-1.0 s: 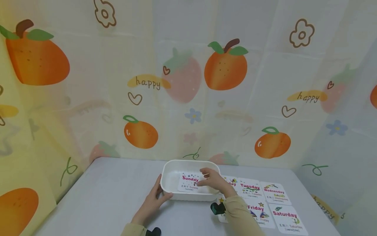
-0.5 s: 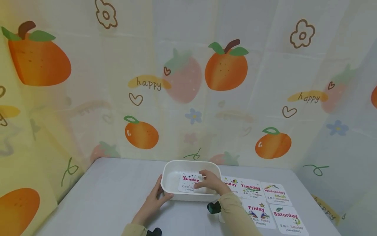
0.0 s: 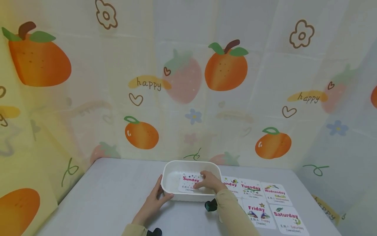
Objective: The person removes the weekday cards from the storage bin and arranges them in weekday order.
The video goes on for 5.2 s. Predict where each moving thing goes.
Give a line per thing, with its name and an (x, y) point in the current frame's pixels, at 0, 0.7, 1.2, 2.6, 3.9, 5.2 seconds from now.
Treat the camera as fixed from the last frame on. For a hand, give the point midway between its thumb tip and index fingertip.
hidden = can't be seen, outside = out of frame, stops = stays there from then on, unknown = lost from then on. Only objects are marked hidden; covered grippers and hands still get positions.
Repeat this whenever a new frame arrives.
Sunday flashcard: (190, 184) (191, 183) (191, 184) (191, 181) (215, 201) outside
right hand: (193, 179) (194, 180) (194, 181) (196, 173) (222, 192) (239, 231)

